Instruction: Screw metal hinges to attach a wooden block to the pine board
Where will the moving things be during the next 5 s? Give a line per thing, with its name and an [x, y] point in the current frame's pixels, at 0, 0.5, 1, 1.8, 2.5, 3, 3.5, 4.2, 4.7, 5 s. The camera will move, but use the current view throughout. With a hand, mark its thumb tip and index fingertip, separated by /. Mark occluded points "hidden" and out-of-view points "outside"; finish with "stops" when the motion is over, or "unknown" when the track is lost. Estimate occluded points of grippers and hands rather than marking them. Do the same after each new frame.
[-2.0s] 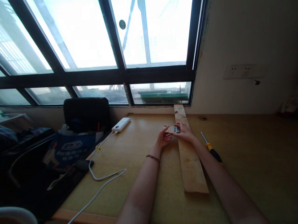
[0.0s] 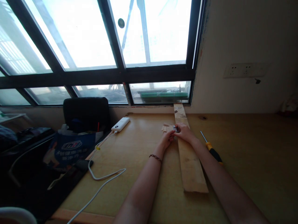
left hand: [176, 131]/[174, 132] [175, 130]/[173, 132] [169, 123]/[166, 123] [175, 129]/[174, 127] [177, 126]/[174, 128] [175, 128]/[175, 128] [175, 128]/[175, 128] stops

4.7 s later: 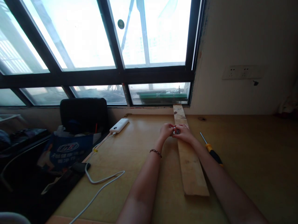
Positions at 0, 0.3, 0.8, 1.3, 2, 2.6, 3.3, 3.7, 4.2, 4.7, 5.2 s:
left hand: [174, 129]/[174, 128] [174, 128]/[174, 127] [175, 129]/[175, 128] [174, 128]/[174, 128] [175, 129]/[174, 128] [175, 128]/[174, 128] [153, 123]/[152, 123] [151, 129]/[151, 127] [142, 132]/[144, 131] [142, 133]/[143, 133] [140, 134]/[140, 131]

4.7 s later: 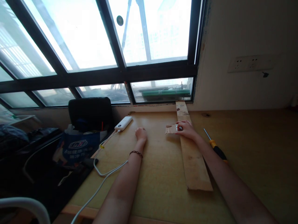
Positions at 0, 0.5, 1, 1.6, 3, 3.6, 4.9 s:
small wooden block: [171, 129] [171, 129] [171, 129] [171, 129] [171, 129] [158, 122] [148, 130]
left hand: [145, 130]/[146, 130] [144, 131]/[144, 128] [144, 129]/[143, 129] [145, 130]/[145, 130] [160, 124]/[159, 127] [154, 125]/[155, 124] [144, 131]/[144, 129]

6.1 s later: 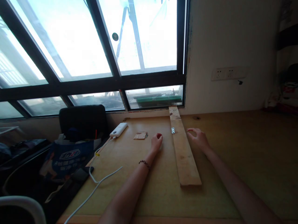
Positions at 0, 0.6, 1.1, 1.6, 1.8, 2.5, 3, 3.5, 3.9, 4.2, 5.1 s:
yellow and black screwdriver: [202, 144] [202, 143] [202, 140] [202, 135] [204, 133] [185, 112] [182, 114] stops
left hand: [162, 137]/[162, 136] [174, 128]/[175, 130] stops
right hand: [189, 133]/[187, 131] [202, 145]/[203, 143] [201, 136]/[199, 135] [202, 138]/[201, 128] [204, 136]/[204, 127] [184, 109]/[185, 114] [179, 111]/[181, 115] [177, 112]/[180, 117] stops

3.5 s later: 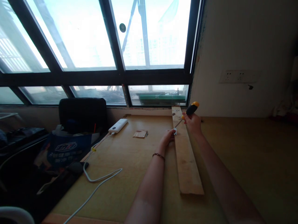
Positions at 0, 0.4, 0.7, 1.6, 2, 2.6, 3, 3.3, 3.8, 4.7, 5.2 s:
yellow and black screwdriver: [186, 115] [186, 116] [185, 116] [187, 116] [187, 116] [186, 117] [186, 116] [186, 116] [184, 115] [191, 116] [210, 149]
right hand: [183, 113]/[185, 118] [180, 114]/[184, 119] [180, 114]/[184, 119] [182, 114]/[185, 118] [182, 113]/[185, 119] [181, 115]/[185, 121] [180, 115]/[184, 120] [180, 115]/[185, 120] [180, 117]/[182, 114] [184, 116]/[187, 116] [213, 152]/[204, 150]

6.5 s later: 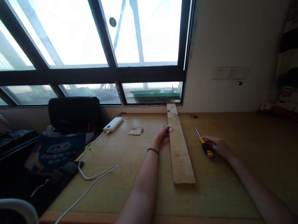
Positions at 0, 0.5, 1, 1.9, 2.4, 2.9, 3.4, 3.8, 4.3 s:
left hand: [171, 127]/[172, 128] [170, 127]/[168, 124] [170, 127]/[169, 125] [171, 126]/[170, 125] [171, 125]/[170, 125] [167, 122]/[167, 121] [166, 122]/[163, 126] [171, 132]/[171, 129] [170, 128]/[170, 128]
right hand: [212, 143]/[202, 137] [178, 129]/[172, 128] [175, 130]/[170, 128] stops

